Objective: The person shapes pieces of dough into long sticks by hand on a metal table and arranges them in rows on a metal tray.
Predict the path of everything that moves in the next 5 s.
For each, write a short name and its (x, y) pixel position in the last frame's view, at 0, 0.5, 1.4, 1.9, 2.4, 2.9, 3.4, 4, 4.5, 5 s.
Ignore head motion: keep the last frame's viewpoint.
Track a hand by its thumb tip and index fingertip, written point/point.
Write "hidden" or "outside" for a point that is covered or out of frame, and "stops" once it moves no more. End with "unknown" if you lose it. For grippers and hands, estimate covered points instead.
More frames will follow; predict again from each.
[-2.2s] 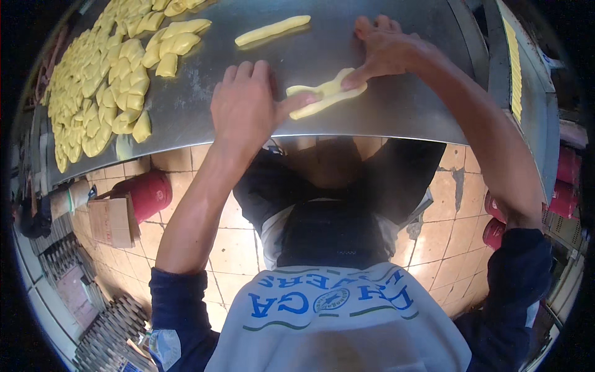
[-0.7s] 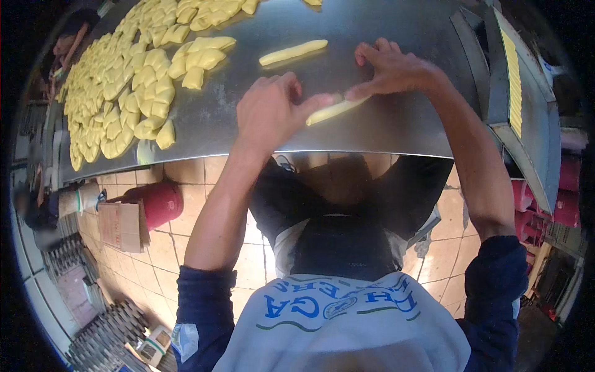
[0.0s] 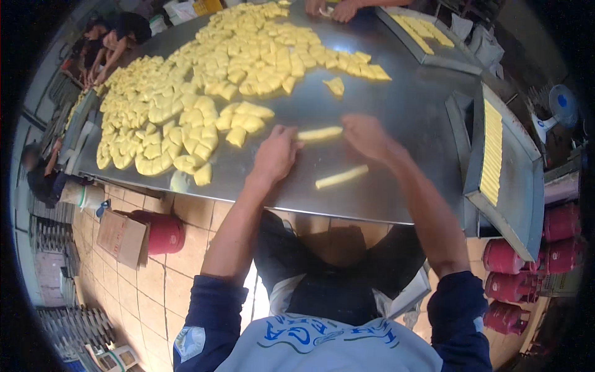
yellow dough stick: (342, 177) (342, 177) (342, 179) (364, 113) (315, 119) stops
yellow dough stick: (320, 134) (338, 165) (341, 171) (364, 104) (314, 112) stops
yellow dough piece: (379, 73) (379, 73) (379, 73) (379, 73) (379, 73) (392, 87) (375, 183) (358, 177) (345, 177) (363, 178)
left hand: (300, 143)/(294, 132) (315, 178)/(314, 166) (337, 193)/(324, 153) (302, 165)/(291, 157) (295, 170)/(291, 170) (287, 168)/(284, 164) (358, 159)/(365, 164) (349, 171)/(351, 161) (337, 169)/(341, 163) (360, 180)/(357, 168)
right hand: (346, 131)/(346, 124) (364, 157)/(361, 150) (360, 177)/(360, 167) (360, 97)/(362, 98) (389, 77)/(390, 74) (393, 91)/(396, 85) (387, 176)/(378, 161) (365, 179)/(360, 166) (356, 175)/(356, 165) (367, 172)/(365, 165)

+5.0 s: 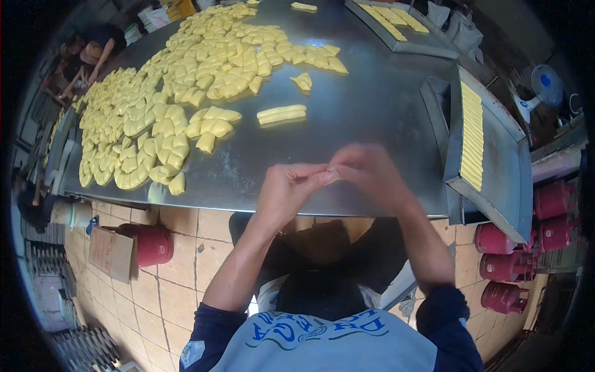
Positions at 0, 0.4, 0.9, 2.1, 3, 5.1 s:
yellow dough piece: (332, 174) (313, 181) (311, 177) (310, 178) (308, 175) (296, 138)
left hand: (330, 176)/(327, 164) (317, 172)/(301, 164) (288, 169)/(261, 162) (299, 177)/(269, 163) (297, 175)/(271, 168) (275, 151)/(262, 145)
right hand: (337, 167)/(334, 160) (312, 176)/(318, 156) (331, 161)/(358, 129) (324, 169)/(343, 128) (326, 166)/(345, 129) (340, 118)/(333, 113)

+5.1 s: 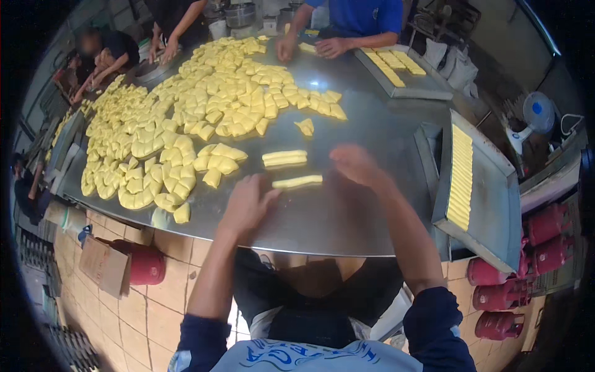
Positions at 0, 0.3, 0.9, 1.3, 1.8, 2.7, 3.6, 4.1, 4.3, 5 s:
yellow dough piece: (337, 113) (337, 113) (367, 146) (326, 211) (332, 223) (231, 206) (234, 208) (235, 206) (245, 195) (324, 217)
left hand: (277, 193)/(265, 185) (276, 210)/(264, 213) (274, 207)/(264, 208) (325, 197)/(328, 197) (334, 225)/(333, 212) (252, 199)/(247, 201) (246, 196)/(238, 205) (243, 195)/(237, 199) (240, 189)/(244, 184) (316, 213)/(322, 208)
right hand: (338, 164)/(332, 158) (350, 111)/(351, 110) (366, 149)/(371, 140) (347, 208)/(346, 190) (343, 221)/(339, 209) (350, 160)/(344, 174) (309, 123)/(317, 121) (315, 124)/(319, 123) (326, 177)/(324, 164) (326, 219)/(323, 209)

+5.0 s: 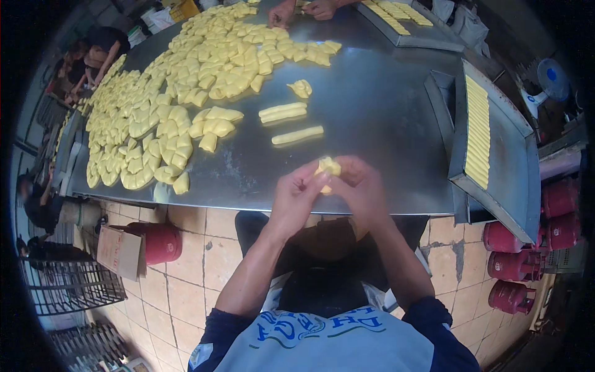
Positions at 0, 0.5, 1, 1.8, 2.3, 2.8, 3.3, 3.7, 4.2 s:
yellow dough piece: (327, 171) (324, 179) (323, 180) (319, 191) (320, 185) stops
left hand: (318, 168)/(326, 162) (320, 176)/(320, 167) (319, 175)/(320, 164) (313, 188)/(283, 170) (300, 177)/(271, 170) (295, 172)/(271, 170) (308, 194)/(278, 174) (307, 182)/(277, 171) (304, 193)/(274, 174)
right hand: (330, 174)/(327, 163) (329, 176)/(331, 161) (328, 178)/(324, 169) (323, 188)/(341, 141) (342, 158)/(368, 131) (335, 185)/(344, 174) (331, 185)/(341, 138) (336, 170)/(353, 129) (340, 177)/(356, 135)

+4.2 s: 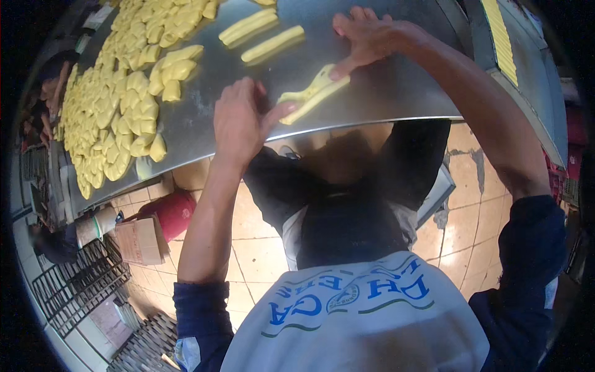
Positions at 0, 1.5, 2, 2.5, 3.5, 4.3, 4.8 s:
yellow dough piece: (272, 44) (272, 44) (274, 46) (290, 77) (299, 83) (230, 54) (230, 54)
yellow dough piece: (314, 95) (307, 86) (305, 86) (305, 86) (309, 90) (235, 61) (235, 61)
yellow dough piece: outside outside outside outside outside outside (298, 8)
left hand: (298, 110)/(256, 98) (297, 87)/(258, 80) (257, 66)/(251, 58) (270, 99)/(267, 87) (303, 107)/(269, 67) (254, 88)/(243, 85) (249, 81)/(237, 73)
right hand: (339, 81)/(348, 32) (321, 69)/(336, 34) (299, 38)/(295, 32) (324, 56)/(319, 52) (334, 80)/(327, 65) outside (295, 15)/(298, 4)

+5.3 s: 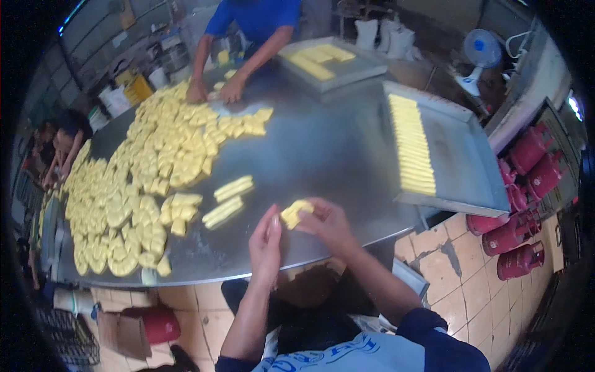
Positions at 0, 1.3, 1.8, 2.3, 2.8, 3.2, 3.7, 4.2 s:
yellow dough piece: (296, 213) (277, 246) (276, 242) (276, 244) (270, 242) stops
left hand: (274, 219)/(277, 208) (275, 243)/(256, 225) (258, 243)/(237, 232) (268, 249)/(239, 233) (269, 251)/(239, 236) (266, 249)/(238, 239) (265, 246)/(238, 240) (269, 240)/(241, 236)
right hand: (299, 215)/(295, 206) (273, 245)/(277, 218) (289, 226)/(297, 204) (289, 233)/(295, 215) (288, 232)/(295, 228) (289, 228)/(293, 194) (280, 233)/(287, 186) (277, 233)/(285, 194)

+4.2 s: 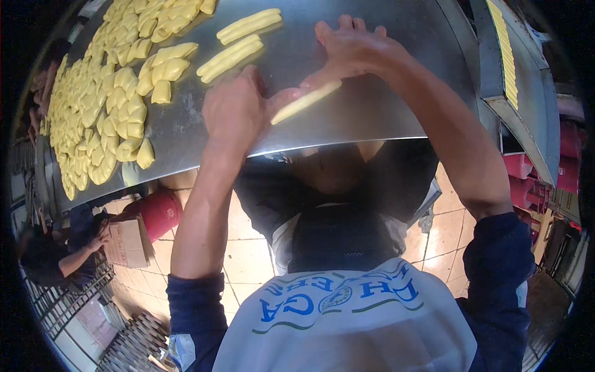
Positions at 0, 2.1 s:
yellow dough piece: (306, 101) (267, 75)
left hand: (302, 100)/(256, 94) (230, 90)/(224, 97)
right hand: (312, 91)/(327, 41) outside

